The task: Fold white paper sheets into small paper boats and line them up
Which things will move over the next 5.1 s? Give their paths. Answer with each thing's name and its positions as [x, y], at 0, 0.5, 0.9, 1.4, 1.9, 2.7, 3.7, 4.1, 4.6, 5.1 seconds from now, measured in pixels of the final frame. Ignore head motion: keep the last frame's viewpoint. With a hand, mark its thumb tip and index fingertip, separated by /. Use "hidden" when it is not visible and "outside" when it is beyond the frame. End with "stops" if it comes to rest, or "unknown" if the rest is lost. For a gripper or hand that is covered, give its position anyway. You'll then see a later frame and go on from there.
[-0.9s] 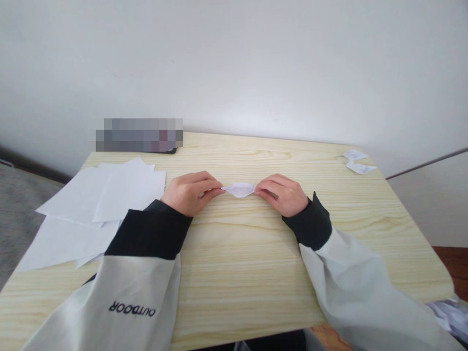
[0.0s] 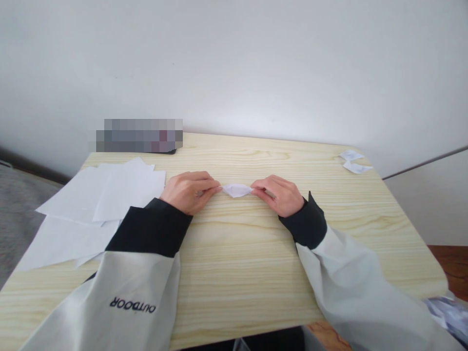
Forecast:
white paper boat: [237, 190] [238, 195] [240, 201] [238, 197] [239, 188] [243, 186] [238, 185] [241, 185] [247, 197] [245, 192]
left hand: [220, 187]/[221, 190] [218, 191]/[218, 187] [217, 205]/[221, 195] [221, 197]/[217, 197] [220, 185]/[217, 188] unknown
right hand: [253, 191]/[251, 190] [255, 196]/[256, 188] [256, 203]/[256, 195] [257, 194]/[255, 195] [256, 184]/[257, 190] [259, 178]/[258, 180] [248, 187]/[247, 174] [250, 185]/[244, 183] [257, 195]/[250, 192] [254, 191]/[248, 189]

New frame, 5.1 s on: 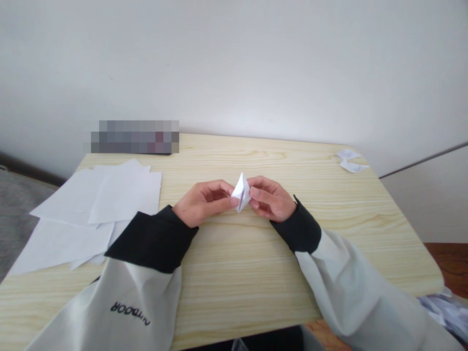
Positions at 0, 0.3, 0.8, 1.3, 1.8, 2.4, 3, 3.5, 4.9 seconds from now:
white paper boat: [241, 192] [241, 193] [240, 195] [238, 198] [237, 194] [237, 198] [236, 203] [236, 203] [246, 194]
left hand: [244, 204]/[236, 203] [244, 203]/[237, 203] [244, 197]/[237, 202] [245, 198]/[241, 206] [243, 195]/[239, 200] [238, 186]/[234, 195] [238, 186]/[236, 189] [239, 186]/[234, 194] [238, 189]/[242, 189]
right hand: [250, 192]/[245, 189] [249, 191]/[247, 196] [246, 194]/[249, 202] [243, 195]/[245, 204] [240, 195]/[243, 201] [238, 196]/[244, 202] [242, 192]/[245, 203] [241, 195]/[246, 205] [259, 183]/[254, 189]

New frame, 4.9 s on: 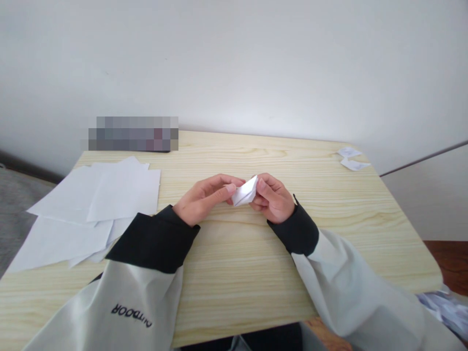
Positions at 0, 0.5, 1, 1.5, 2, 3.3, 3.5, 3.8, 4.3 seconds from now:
white paper boat: [245, 192] [242, 179] [236, 180] [235, 185] [233, 198] [239, 194] stops
left hand: [238, 187]/[242, 187] [235, 190]/[229, 187] [229, 189]/[227, 171] [220, 189]/[220, 188] [213, 187]/[212, 190] [218, 197]/[215, 192] [219, 197]/[216, 193] [218, 194]/[219, 197] [218, 193]/[219, 197]
right hand: [258, 182]/[253, 187] [269, 172]/[259, 171] [257, 184]/[251, 178] [257, 186]/[250, 188] [251, 198]/[250, 188] [255, 198]/[255, 190] [256, 199]/[255, 194] [255, 200]/[255, 201] [256, 197]/[257, 201]

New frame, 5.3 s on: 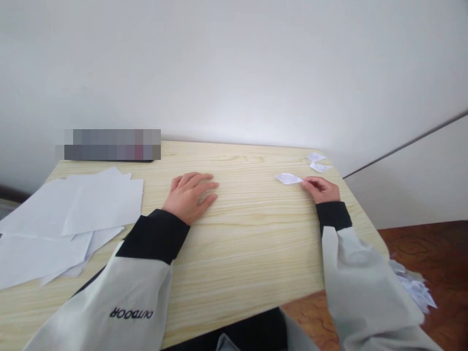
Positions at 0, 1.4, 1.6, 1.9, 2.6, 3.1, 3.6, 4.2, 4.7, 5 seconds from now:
white paper boat: [289, 178] [327, 176] stops
left hand: [215, 194]/[216, 186] [219, 192]/[219, 180] [219, 193]/[219, 180] [219, 192]/[219, 180] [218, 193]/[218, 180] [218, 192]/[218, 180] [218, 192]/[219, 180] [214, 194]/[215, 182] [144, 190]/[132, 188] [143, 191]/[132, 191]
right hand: [303, 182]/[303, 181] [339, 176]/[337, 175] [341, 175]/[335, 175] [335, 174]/[333, 181] [335, 173]/[333, 180] [337, 173]/[334, 180] [336, 178]/[337, 180] [245, 185]/[246, 181] [214, 184]/[212, 184] [214, 185]/[211, 185]

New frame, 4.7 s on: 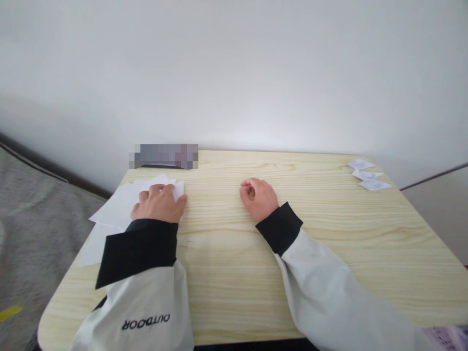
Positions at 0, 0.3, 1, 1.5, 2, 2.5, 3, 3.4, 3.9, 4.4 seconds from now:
small white paper sheet: [167, 191] [170, 190] [169, 197] [172, 176] [232, 174] [241, 187] [245, 187] [247, 193] [248, 195] [248, 198]
left hand: [185, 192]/[175, 189] [184, 192]/[175, 191] [159, 211]/[171, 180] [172, 177]/[170, 165] [232, 171]/[223, 161] [239, 182]/[237, 188] [239, 190]/[238, 189] [239, 190]/[240, 186] [237, 187]/[239, 182] [234, 179]/[241, 183]
right hand: [243, 189]/[241, 188] [244, 190]/[241, 189] [244, 190]/[241, 190] [245, 190]/[241, 189] [264, 176]/[257, 173] [258, 184]/[257, 186] [259, 186]/[262, 194] [262, 191]/[253, 189] stops

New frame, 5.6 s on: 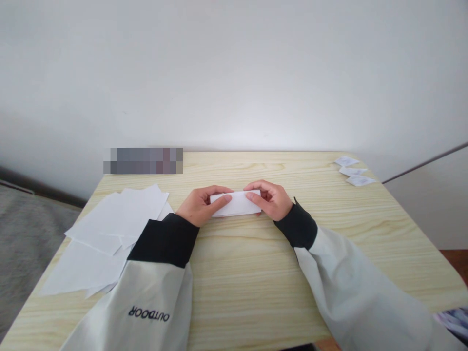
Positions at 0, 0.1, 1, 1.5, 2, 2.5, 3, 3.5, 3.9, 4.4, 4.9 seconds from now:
right hand: [246, 196]/[244, 194] [246, 197]/[244, 194] [245, 199]/[242, 193] [243, 197]/[242, 194] [242, 196]/[242, 194] [242, 196]/[242, 193] [243, 196]/[243, 194] [241, 199]/[241, 199] [241, 201]/[242, 203] [254, 201]/[255, 203] [255, 193]/[243, 194]

